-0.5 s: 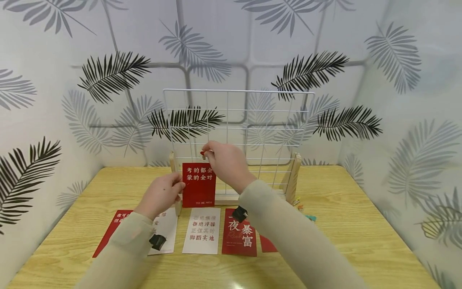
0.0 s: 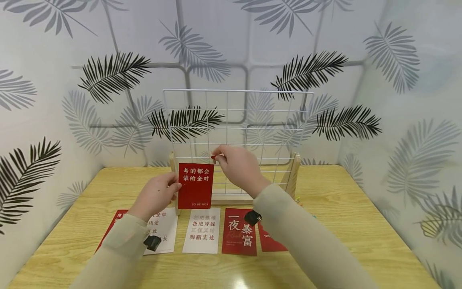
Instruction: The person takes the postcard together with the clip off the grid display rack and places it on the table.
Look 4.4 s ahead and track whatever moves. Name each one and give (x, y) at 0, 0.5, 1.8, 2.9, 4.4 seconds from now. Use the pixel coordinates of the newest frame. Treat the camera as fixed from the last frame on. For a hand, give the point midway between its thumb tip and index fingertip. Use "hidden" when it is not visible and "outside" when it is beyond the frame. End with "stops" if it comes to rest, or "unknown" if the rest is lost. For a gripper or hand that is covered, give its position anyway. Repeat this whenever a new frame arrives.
red postcard with two lines of white Chinese text: (196, 185) (190, 185) (166, 185) (149, 180) (164, 190)
small wooden clip with red decoration: (214, 159) (234, 166) (274, 183) (313, 203) (310, 206)
left hand: (185, 183) (180, 183) (157, 184) (144, 180) (154, 179)
right hand: (217, 156) (235, 162) (272, 179) (307, 197) (305, 197)

